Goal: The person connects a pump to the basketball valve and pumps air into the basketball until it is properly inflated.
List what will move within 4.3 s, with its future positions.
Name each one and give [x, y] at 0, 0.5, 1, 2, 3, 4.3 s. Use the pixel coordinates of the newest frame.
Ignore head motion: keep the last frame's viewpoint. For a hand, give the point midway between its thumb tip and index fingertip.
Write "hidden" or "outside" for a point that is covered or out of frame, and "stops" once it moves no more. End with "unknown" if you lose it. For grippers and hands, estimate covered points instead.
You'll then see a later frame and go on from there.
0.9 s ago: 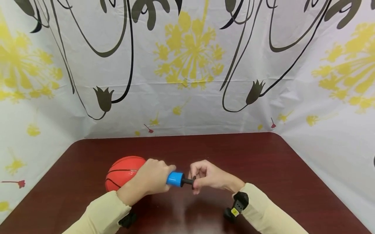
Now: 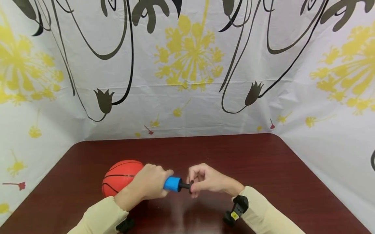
small orange basketball: [124, 182] [115, 185] [115, 187] [111, 181] [123, 181] [123, 177]
blue hand pump: [161, 181] [156, 180] [152, 176] [155, 178] [160, 177] [158, 175]
left hand: [172, 184] [166, 182] [163, 179] [165, 181] [170, 181] [168, 178]
right hand: [196, 188] [210, 186] [204, 183] [218, 187] [202, 188] [223, 184]

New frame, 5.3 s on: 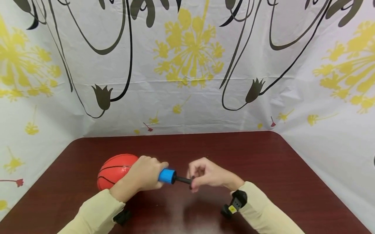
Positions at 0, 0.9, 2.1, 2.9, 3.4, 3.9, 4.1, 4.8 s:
small orange basketball: [120, 176] [124, 179] [114, 181] [116, 181] [121, 182] [129, 180] [125, 186] [122, 178]
blue hand pump: [156, 174] [157, 178] [155, 178] [156, 179] [158, 178] [163, 183] [163, 181] [156, 178]
left hand: [166, 176] [168, 181] [165, 180] [167, 181] [169, 181] [173, 186] [173, 183] [168, 181]
right hand: [198, 184] [191, 187] [215, 188] [218, 186] [205, 187] [198, 193] [205, 188] [193, 185]

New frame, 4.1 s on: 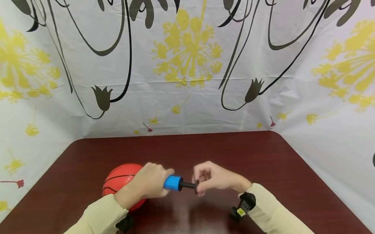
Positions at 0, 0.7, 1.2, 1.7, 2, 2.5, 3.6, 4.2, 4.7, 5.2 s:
small orange basketball: [125, 186] [121, 178] [116, 179] [110, 183] [124, 184] [126, 186] [135, 178] [146, 162] [149, 161] [153, 163]
blue hand pump: [162, 181] [156, 177] [154, 178] [148, 177] [158, 180] [160, 183] [173, 183] [179, 174] [182, 182] [183, 188]
left hand: [172, 183] [167, 181] [165, 180] [159, 179] [169, 182] [173, 184] [183, 183] [151, 160] [156, 163] [158, 164]
right hand: [204, 188] [192, 185] [197, 187] [212, 185] [195, 187] [193, 184] [184, 192] [188, 184] [188, 191] [178, 184]

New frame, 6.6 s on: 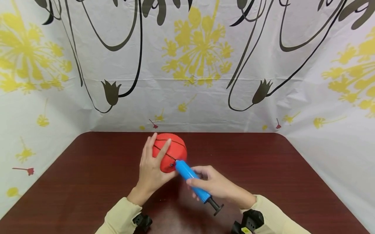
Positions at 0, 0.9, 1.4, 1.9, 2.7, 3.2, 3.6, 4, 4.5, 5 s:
small orange basketball: [169, 153] [170, 158] [170, 159] [143, 151] [175, 147] [171, 149] [170, 151] [171, 153] [171, 156] [171, 160]
blue hand pump: [195, 183] [198, 185] [200, 192] [227, 202] [211, 163] [207, 162] [207, 165] [205, 167] stops
left hand: [178, 155] [179, 164] [178, 165] [154, 153] [185, 150] [180, 154] [178, 159] stops
right hand: [189, 179] [198, 187] [195, 187] [220, 196] [212, 159] [208, 159] [208, 162] stops

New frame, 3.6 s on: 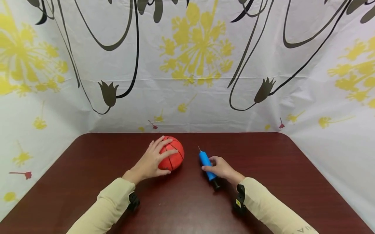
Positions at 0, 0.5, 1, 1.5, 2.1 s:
small orange basketball: [169, 153] [170, 156] [171, 159] [170, 163] [165, 168]

